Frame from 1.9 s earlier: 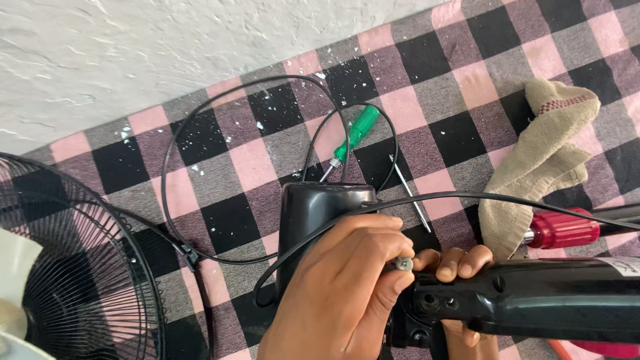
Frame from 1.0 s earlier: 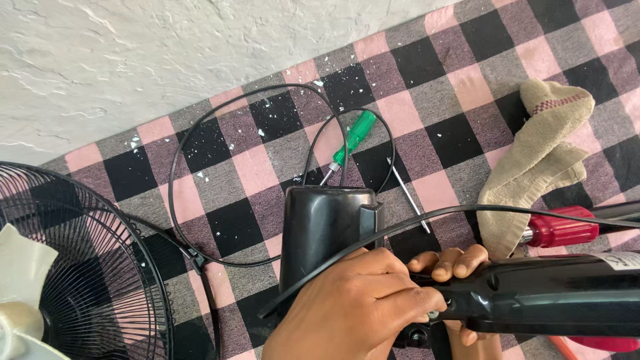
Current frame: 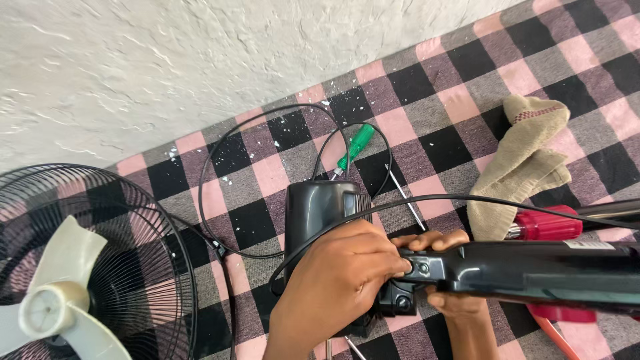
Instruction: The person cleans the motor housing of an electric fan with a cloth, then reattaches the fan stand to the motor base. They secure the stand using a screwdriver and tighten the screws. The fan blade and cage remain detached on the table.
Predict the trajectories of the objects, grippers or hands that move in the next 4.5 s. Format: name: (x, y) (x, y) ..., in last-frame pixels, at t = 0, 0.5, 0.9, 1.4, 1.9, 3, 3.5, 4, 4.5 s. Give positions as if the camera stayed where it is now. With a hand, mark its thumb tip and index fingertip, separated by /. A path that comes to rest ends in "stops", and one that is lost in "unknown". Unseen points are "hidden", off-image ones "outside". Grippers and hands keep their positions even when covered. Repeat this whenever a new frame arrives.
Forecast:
black fan stand with motor housing: (460, 268) (475, 297) (398, 270) (238, 251) (193, 257) (184, 274) (188, 269) (183, 265) (172, 297)
small metal nut: hidden hidden hidden hidden hidden hidden hidden (321, 288) outside
left hand: (392, 271)/(404, 264) outside/(409, 312) outside/(327, 316) outside/(258, 287) outside/(235, 281) outside/(222, 264) outside/(223, 257) outside/(221, 261) outside/(221, 268)
right hand: (428, 299)/(439, 245) (429, 320)/(437, 262) (377, 306)/(351, 248) (297, 319)/(275, 239) (258, 310)/(249, 259) (328, 287)/(329, 268) (337, 279)/(335, 273) (320, 296)/(320, 287) outside

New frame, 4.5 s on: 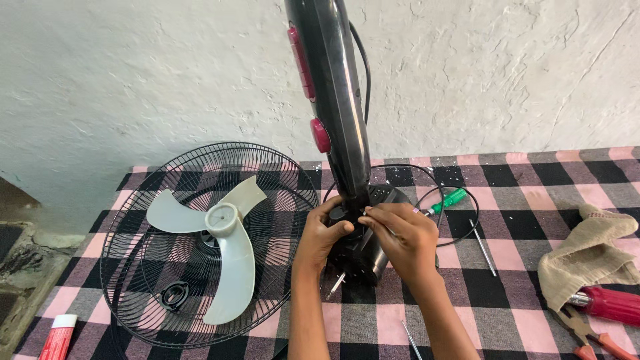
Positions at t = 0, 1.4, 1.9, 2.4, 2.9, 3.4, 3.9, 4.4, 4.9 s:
black fan stand with motor housing: (351, 178) (360, 178) (359, 178) (357, 179) (359, 178) (365, 177) (363, 178) (368, 181) (368, 180)
small metal nut: (363, 212) (370, 213) (372, 213) (369, 212) (371, 215) (374, 215) (374, 215) (375, 220) (375, 221)
right hand: (365, 217)/(370, 208) (380, 213)/(381, 203) (378, 219)/(378, 211) (377, 227)/(378, 223) (377, 220)/(382, 213) (377, 214)/(382, 203) (373, 224)/(379, 212) (375, 226)/(383, 221) (375, 230)/(380, 221)

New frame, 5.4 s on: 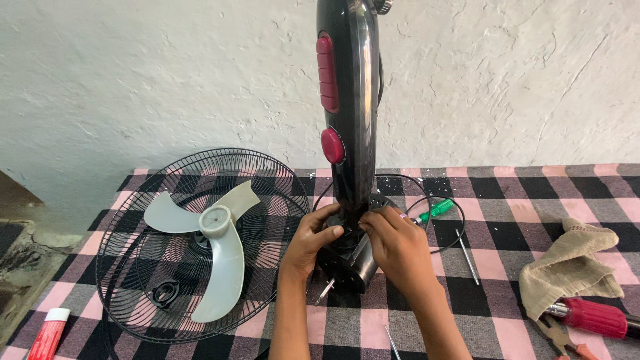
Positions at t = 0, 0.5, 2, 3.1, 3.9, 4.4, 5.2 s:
black fan stand with motor housing: (353, 185) (359, 185) (369, 181) (420, 205) (450, 215) (469, 223) (470, 243)
left hand: (342, 232)/(349, 209) (344, 236)/(351, 211) (374, 226)/(359, 213) (409, 244)/(385, 222) (432, 247)/(409, 233) (448, 259)/(428, 237) (441, 246)/(434, 239)
right hand: (365, 227)/(365, 221) (377, 219)/(375, 213) (388, 220)/(386, 210) (457, 223)/(444, 200) (447, 262)/(450, 243) (460, 277)/(455, 255) (454, 281)/(441, 271)

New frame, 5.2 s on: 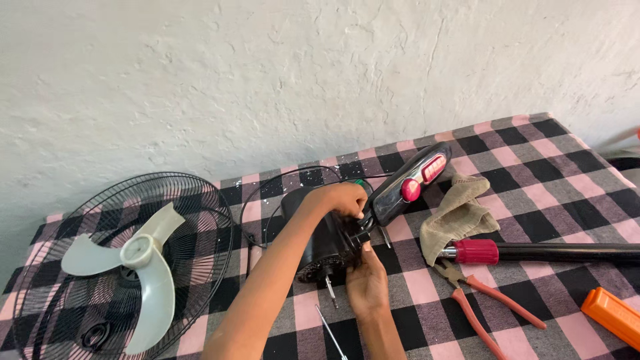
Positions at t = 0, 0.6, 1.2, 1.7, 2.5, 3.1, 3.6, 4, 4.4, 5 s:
black fan stand with motor housing: (380, 208) (367, 200) (303, 203) (273, 210) (270, 211) (277, 215) (261, 211) (256, 225) (252, 230) (236, 217)
green-handled screwdriver: (358, 184) (358, 184) (358, 184) (358, 184) (358, 184) (344, 202) (389, 211) (416, 288) (350, 330) (316, 298)
left hand: (359, 217)/(355, 213) (344, 215)/(350, 201) (295, 239)/(302, 192) (287, 249)/(280, 212) (277, 236)/(283, 210) (274, 245)/(288, 217) (269, 234)/(269, 240) (269, 257)/(272, 240) (269, 259)/(260, 257) (255, 238)/(243, 247)
right hand: (368, 244)/(359, 238) (357, 247)/(347, 231) (305, 294)/(338, 244) (303, 298)/(322, 247) (320, 267)/(331, 231) (360, 200)/(357, 190) (405, 222)/(405, 211) (424, 308)/(415, 318) outside/(345, 327) (300, 326)/(307, 293)

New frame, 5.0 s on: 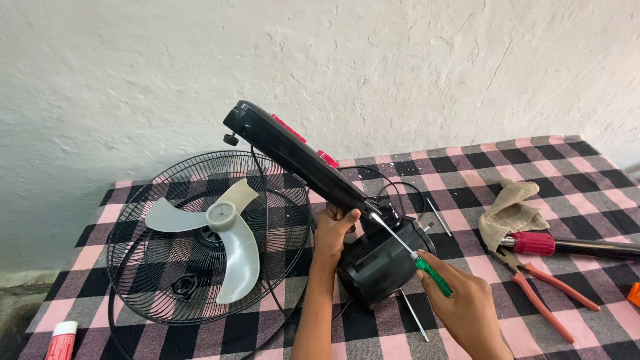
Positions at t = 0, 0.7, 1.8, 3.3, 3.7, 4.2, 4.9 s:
black fan stand with motor housing: (337, 192) (342, 192) (345, 190) (360, 190) (356, 188) (355, 185) (364, 187)
green-handled screwdriver: (418, 260) (422, 260) (425, 245) (438, 242) (435, 241) (433, 242) (450, 234)
left hand: (357, 210)/(337, 220) (364, 212)/(345, 219) (372, 217)/(347, 223) (387, 214)/(363, 223) (386, 214)/(362, 220) (382, 209)/(364, 218) (387, 203)/(366, 212)
right hand: (420, 275)/(422, 249) (426, 273)/(427, 250) (435, 268)/(437, 246) (439, 247)/(433, 249) (464, 263)/(436, 234) (431, 250)/(445, 243) (446, 239)/(457, 219)

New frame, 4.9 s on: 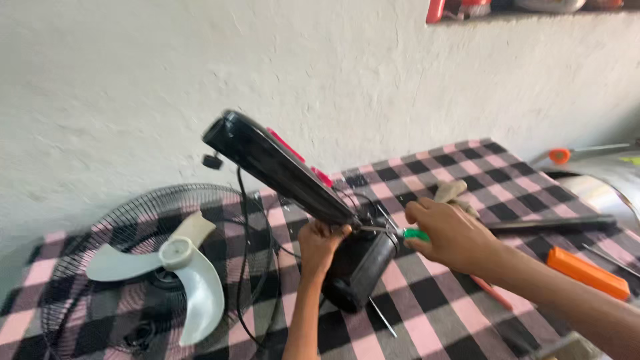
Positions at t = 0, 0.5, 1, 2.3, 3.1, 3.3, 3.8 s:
black fan stand with motor housing: (325, 203) (318, 209) (313, 207) (301, 202) (315, 203) stops
green-handled screwdriver: (405, 233) (399, 249) (385, 245) (373, 229) (393, 248) stops
left hand: (348, 215)/(330, 226) (348, 226)/(328, 235) (338, 223)/(322, 234) (325, 218)/(314, 231) (340, 219)/(326, 236) stops
right hand: (402, 237)/(409, 218) (397, 263)/(403, 252) (391, 251)/(392, 261) (388, 245)/(382, 237) (403, 258)/(398, 239) (395, 252)/(392, 232) (389, 260)/(397, 234)

